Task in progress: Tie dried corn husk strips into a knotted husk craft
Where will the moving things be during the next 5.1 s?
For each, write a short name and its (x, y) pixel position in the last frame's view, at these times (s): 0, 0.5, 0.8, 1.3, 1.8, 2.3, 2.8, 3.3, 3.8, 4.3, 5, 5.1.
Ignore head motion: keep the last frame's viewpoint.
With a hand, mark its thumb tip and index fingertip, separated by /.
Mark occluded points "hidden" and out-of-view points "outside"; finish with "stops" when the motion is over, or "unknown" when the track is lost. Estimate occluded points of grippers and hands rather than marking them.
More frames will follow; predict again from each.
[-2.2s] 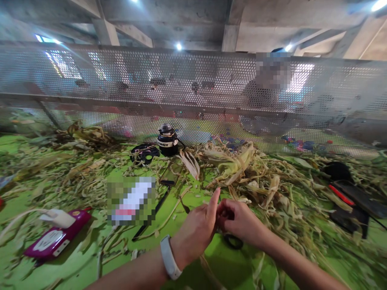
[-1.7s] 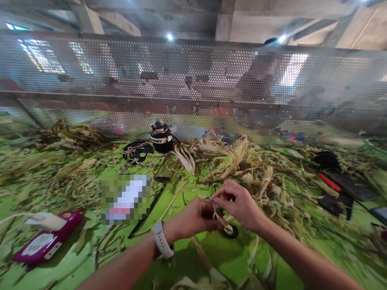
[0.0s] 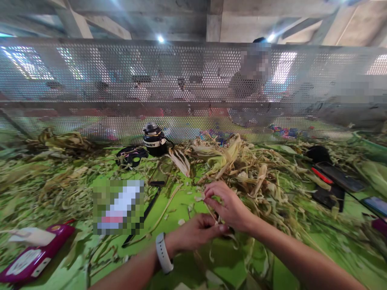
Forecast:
knotted corn husk strips: (218, 222) (201, 192) (201, 189) (200, 191) (204, 196) (208, 204) (205, 193) (212, 210) (220, 235) (213, 219) (214, 223) (214, 223)
left hand: (230, 228)/(216, 245) (206, 193)/(208, 191) (204, 189)/(205, 192) (199, 190)/(204, 188) (208, 197)/(209, 198) (214, 204)/(215, 214) (206, 193)/(207, 199) (218, 214)/(218, 222) (229, 238)/(231, 245) (220, 218)/(226, 232) (218, 218)/(216, 227) (218, 217)/(217, 228)
right hand: (207, 198)/(206, 199) (208, 201)/(214, 211) (213, 195)/(219, 206) (216, 193)/(221, 205) (213, 185)/(204, 187) (216, 183)/(216, 187) (220, 180)/(223, 188) (208, 192)/(208, 200) (201, 211)/(199, 214) (210, 200)/(211, 213) (210, 199)/(223, 209) (210, 198)/(222, 208)

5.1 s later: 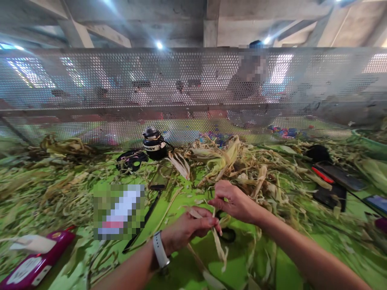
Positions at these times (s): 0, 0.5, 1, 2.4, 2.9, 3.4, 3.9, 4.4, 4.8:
knotted corn husk strips: (214, 226) (203, 201) (200, 201) (211, 201) (213, 205) (212, 202) (213, 203) (208, 200) (205, 197)
left hand: (218, 219)/(218, 231) (202, 196)/(203, 199) (202, 198)/(201, 198) (210, 202)/(210, 205) (210, 201)/(205, 210) (206, 197)/(204, 199) (216, 210)/(221, 207) (207, 204)/(214, 202) (204, 202)/(211, 196)
right hand: (209, 200)/(222, 210) (210, 202)/(217, 212) (207, 206)/(214, 211) (211, 201)/(214, 204) (212, 210)/(217, 211) (215, 203)/(216, 208) (216, 199)/(213, 193) (217, 210)/(222, 221) (213, 209)/(214, 218)

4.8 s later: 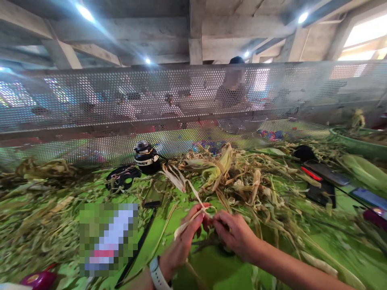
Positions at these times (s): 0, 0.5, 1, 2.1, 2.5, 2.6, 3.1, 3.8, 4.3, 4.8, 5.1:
knotted corn husk strips: (203, 209) (198, 208) (207, 216) (202, 213) (205, 229) (207, 226) (209, 217) (215, 212) (200, 207) (207, 217) (211, 220)
left hand: (202, 215)/(208, 207) (198, 208)/(202, 202) (209, 217)/(206, 218) (205, 217)/(205, 216) (208, 237)/(207, 224) (210, 233)/(211, 223) (211, 218)/(199, 196) (203, 223)/(210, 212) (203, 209)/(199, 206) (209, 216)/(209, 213) (215, 226)/(216, 221)
right hand: (213, 222)/(214, 230) (211, 226)/(209, 227) (216, 211)/(217, 217) (214, 224)/(208, 225) (212, 220)/(213, 225) (213, 216)/(215, 223) (215, 210)/(218, 218) (219, 206)/(220, 213) (217, 212)/(215, 204) (214, 222)/(211, 220) (216, 216)/(215, 217)

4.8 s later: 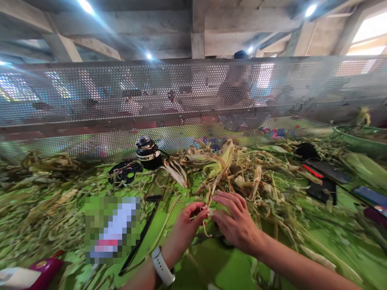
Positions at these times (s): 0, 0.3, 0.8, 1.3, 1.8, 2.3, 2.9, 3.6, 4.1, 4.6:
knotted corn husk strips: (207, 211) (212, 214) (213, 210) (211, 205) (210, 207) (204, 204) (208, 208) (209, 209) (210, 211) (210, 215)
left hand: (210, 210)/(209, 207) (216, 219)/(217, 215) (217, 217)/(213, 208) (209, 206)/(202, 204) (206, 204)/(201, 204) (202, 201)/(197, 201) (210, 213)/(205, 209) (210, 215)/(204, 208) (208, 222)/(211, 214) (205, 223)/(211, 207)
right hand: (215, 215)/(212, 214) (217, 210)/(216, 211) (219, 204)/(217, 209) (223, 206)/(216, 198) (225, 196)/(227, 190) (218, 214)/(210, 212) (211, 214)/(210, 206) (213, 213)/(211, 202) (214, 216)/(213, 209) (210, 216)/(213, 218)

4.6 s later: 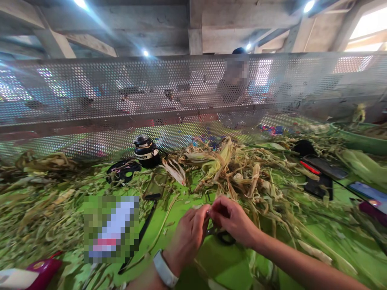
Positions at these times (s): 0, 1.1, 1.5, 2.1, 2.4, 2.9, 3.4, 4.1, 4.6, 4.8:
knotted corn husk strips: (209, 213) (223, 236) (212, 215) (214, 216) (208, 200) (210, 210) (210, 204) (199, 200) (216, 223) (216, 226)
left hand: (204, 220)/(210, 204) (230, 239)/(229, 252) (214, 211)/(215, 219) (219, 218)/(218, 223) (206, 204)/(208, 205) (207, 207)/(212, 208) (207, 204)/(210, 204) (200, 198)/(200, 198) (227, 229)/(227, 237) (230, 237)/(227, 246)
right hand: (209, 213)/(212, 215) (216, 199)/(219, 203) (217, 202)/(224, 212) (220, 194)/(224, 199) (220, 205)/(217, 202) (218, 211)/(216, 217) (221, 200)/(219, 203) (218, 215)/(224, 228) (216, 205)/(210, 210) (214, 213)/(209, 216)

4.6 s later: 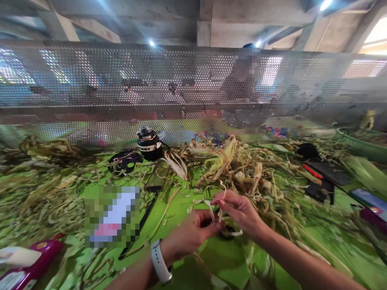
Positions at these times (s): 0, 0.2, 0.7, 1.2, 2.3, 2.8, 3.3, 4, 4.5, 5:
knotted corn husk strips: (218, 218) (218, 221) (224, 225) (226, 221) (219, 214) (213, 206) (212, 204) (218, 210) (217, 219) (221, 212)
left hand: (229, 225)/(227, 232) (231, 233)/(227, 241) (233, 232)/(232, 244) (224, 217)/(234, 232) (223, 214)/(219, 229) (221, 211)/(218, 216) (215, 206)/(217, 207) (222, 212)/(220, 217) (229, 226)/(224, 239) (224, 218)/(224, 229)
right hand: (219, 201)/(212, 205) (216, 208)/(211, 211) (217, 203)/(217, 208) (222, 198)/(221, 203) (222, 194)/(234, 215) (218, 204)/(227, 218) (220, 206)/(229, 215) (222, 201)/(217, 204) (209, 220)/(207, 218) (214, 207)/(214, 203)

